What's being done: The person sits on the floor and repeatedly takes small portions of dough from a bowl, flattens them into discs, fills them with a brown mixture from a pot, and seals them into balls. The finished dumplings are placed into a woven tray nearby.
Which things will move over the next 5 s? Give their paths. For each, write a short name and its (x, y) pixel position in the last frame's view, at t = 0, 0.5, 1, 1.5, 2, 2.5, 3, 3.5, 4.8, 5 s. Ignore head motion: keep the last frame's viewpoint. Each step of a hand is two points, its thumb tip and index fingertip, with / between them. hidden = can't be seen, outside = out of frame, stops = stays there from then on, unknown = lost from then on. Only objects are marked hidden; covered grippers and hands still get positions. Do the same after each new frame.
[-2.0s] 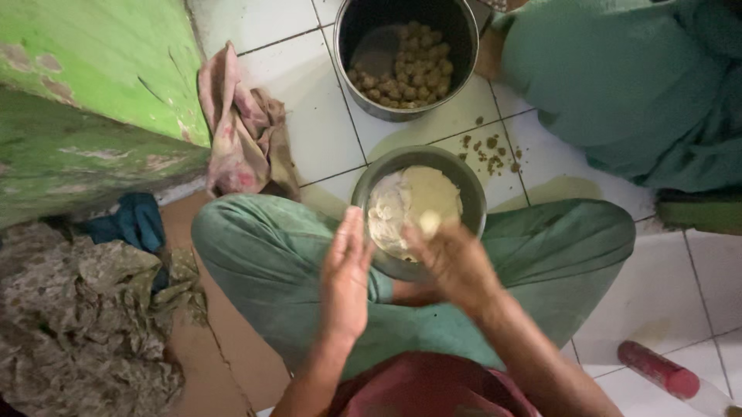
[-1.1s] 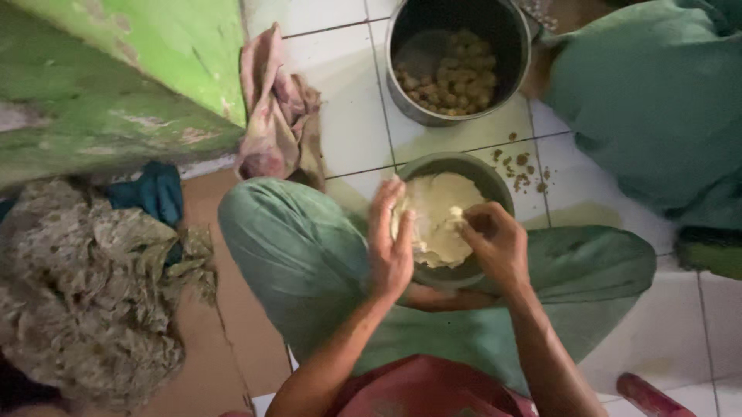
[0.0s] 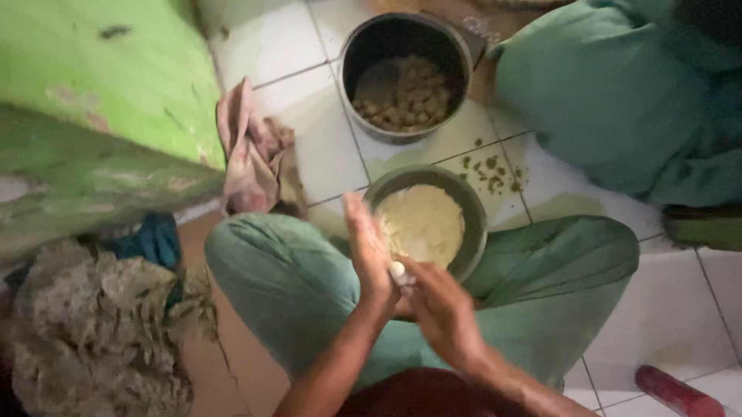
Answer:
small piece of pale dough: (398, 271) (390, 278) (383, 254) (376, 232) (380, 245) (388, 146) (426, 243) (422, 277) hidden hidden
left hand: (356, 215)/(359, 193) (391, 276)/(391, 266) (307, 244)/(319, 213) (374, 231)/(383, 221) (387, 249)/(388, 242) (380, 161)/(384, 136) (426, 280)/(407, 225) (411, 297)/(417, 288) (331, 208)/(385, 185) (371, 231)/(381, 209)
right hand: (416, 279)/(406, 255) (411, 282)/(413, 272) (376, 315)/(366, 282) (391, 144)/(390, 134) (347, 124)/(344, 112) (405, 169)/(406, 159) (432, 255)/(448, 220) (429, 304)/(438, 290) (495, 201)/(457, 193) (392, 311)/(390, 258)

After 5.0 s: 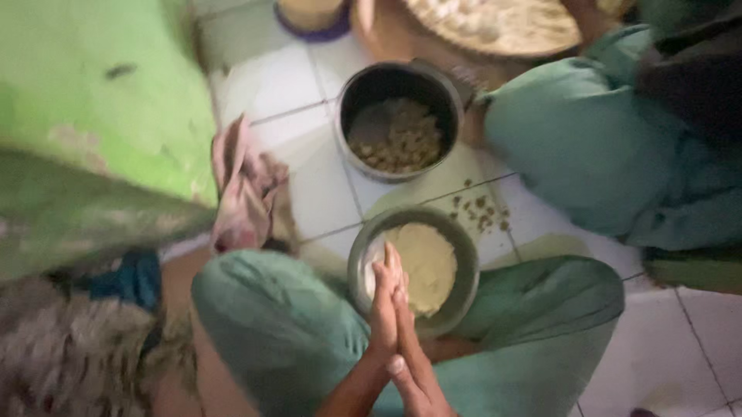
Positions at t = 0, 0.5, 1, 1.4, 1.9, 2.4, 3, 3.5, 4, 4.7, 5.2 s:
left hand: (377, 274)/(388, 251) (406, 298)/(425, 283) (390, 243)/(394, 228) (417, 288)/(420, 273) (400, 240)/(410, 234) (385, 248)/(398, 248) (405, 294)/(424, 285) (383, 272)/(392, 263) (408, 284)/(417, 266) (427, 295)/(403, 260) (434, 297)/(435, 282)
right hand: (397, 362)/(396, 304) (435, 228)/(436, 208) (419, 258)/(409, 233) (446, 238)/(442, 222) (440, 244)/(422, 222) (413, 275)/(396, 251) (433, 257)/(432, 240) (436, 303)/(423, 266) (490, 262)/(428, 231) (500, 267)/(425, 230) (479, 275)/(425, 234)

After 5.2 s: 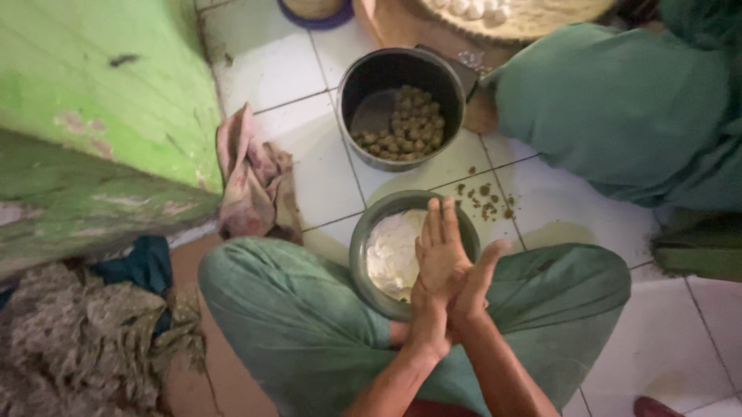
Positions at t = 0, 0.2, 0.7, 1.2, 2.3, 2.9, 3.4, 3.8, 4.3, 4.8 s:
left hand: (456, 273)/(457, 259) (435, 256)/(455, 257) (422, 245)/(444, 245) (411, 226)/(416, 215) (424, 234)/(416, 208) (366, 233)/(395, 215) (365, 238)/(398, 211) (352, 258)/(356, 228) (378, 290)/(387, 250) (411, 271)/(415, 253)
right hand: (505, 251)/(447, 210) (476, 249)/(436, 238) (433, 288)/(431, 241) (439, 287)/(431, 252) (456, 294)/(437, 263) (430, 271)/(434, 243) (414, 279)/(412, 257) (448, 325)/(443, 310) (437, 317)/(432, 292) (421, 313)/(417, 276)

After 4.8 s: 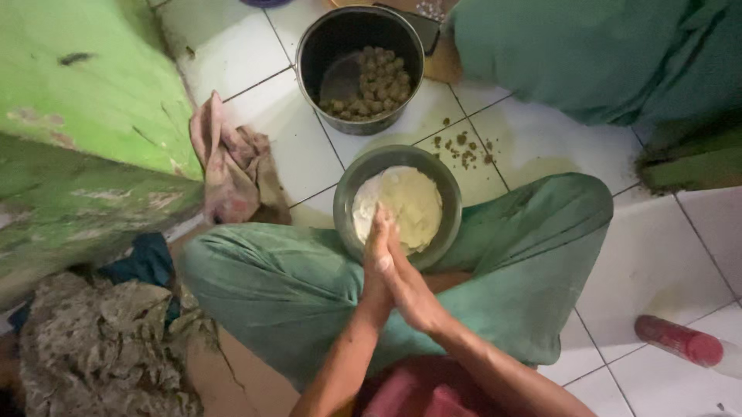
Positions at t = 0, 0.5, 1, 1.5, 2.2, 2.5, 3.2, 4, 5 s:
small piece of pale dough: hidden hidden hidden hidden (389, 189) (357, 192) (352, 199) (390, 201) (381, 215)
left hand: (376, 219)/(385, 204) (363, 205)/(383, 199) (329, 197)/(330, 184) (334, 182)/(341, 178) (338, 180)/(349, 171) (338, 186)/(349, 178) (325, 206)/(335, 201) (331, 177)/(338, 169) (340, 176)/(352, 172)
right hand: (389, 258)/(387, 225) (383, 255)/(377, 223) (403, 226)/(403, 204) (370, 247)/(350, 226) (404, 188)/(402, 185) (363, 199)/(364, 199) (360, 211)/(365, 186) (392, 213)/(396, 196) (385, 231)/(374, 213)

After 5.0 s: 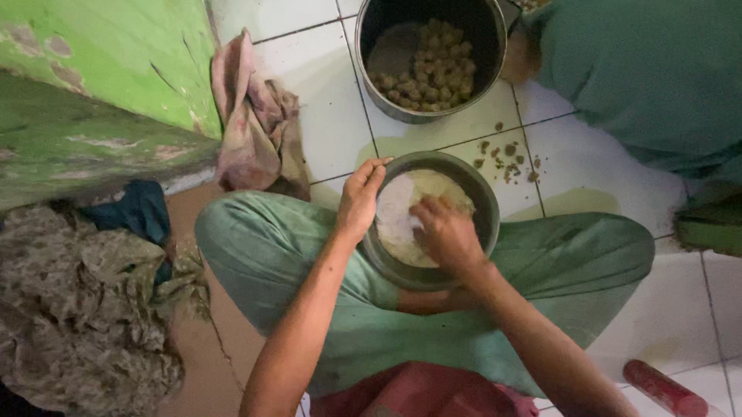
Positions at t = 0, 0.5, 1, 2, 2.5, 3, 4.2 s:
small piece of pale dough: (420, 216) (416, 225) (442, 253) (418, 236) (430, 246) hidden (410, 210)
left hand: (382, 166)/(394, 162) (403, 200)/(423, 188) (432, 221)/(417, 185) (366, 192)/(373, 157) (401, 222)/(411, 223) (425, 279)/(412, 229) (412, 210)/(413, 199)
right hand: (418, 231)/(410, 211) (461, 246)/(452, 224) (462, 205)/(450, 187) (430, 259)/(433, 229) (443, 259)/(447, 241) (439, 236)/(435, 192) (405, 79)/(409, 64)

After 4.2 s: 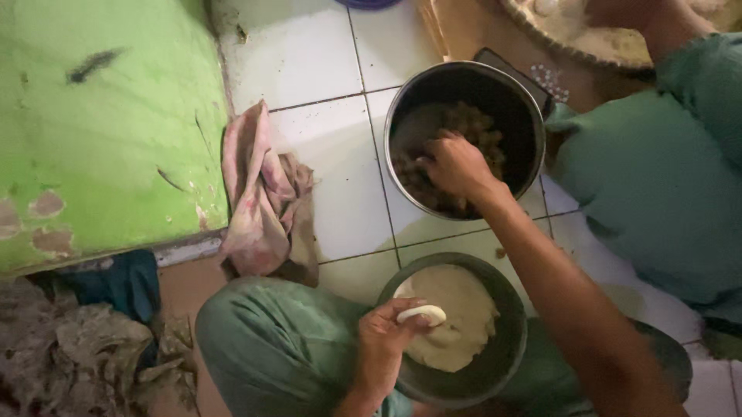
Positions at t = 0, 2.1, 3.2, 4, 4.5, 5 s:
small piece of pale dough: (422, 315) hidden (436, 400) hidden hidden hidden
small piece of pale dough: hidden hidden hidden (439, 349) (444, 366) (431, 383)
left hand: (424, 318)/(426, 302) (444, 270)/(438, 241) (401, 416)/(408, 359) (422, 346)/(428, 320) (424, 347)/(427, 343) (430, 406)/(432, 341)
right hand: (421, 164)/(425, 148) outside/(503, 398) (438, 410)/(436, 379) (436, 356)/(443, 340) (445, 365)/(449, 346) (456, 404)/(445, 335)

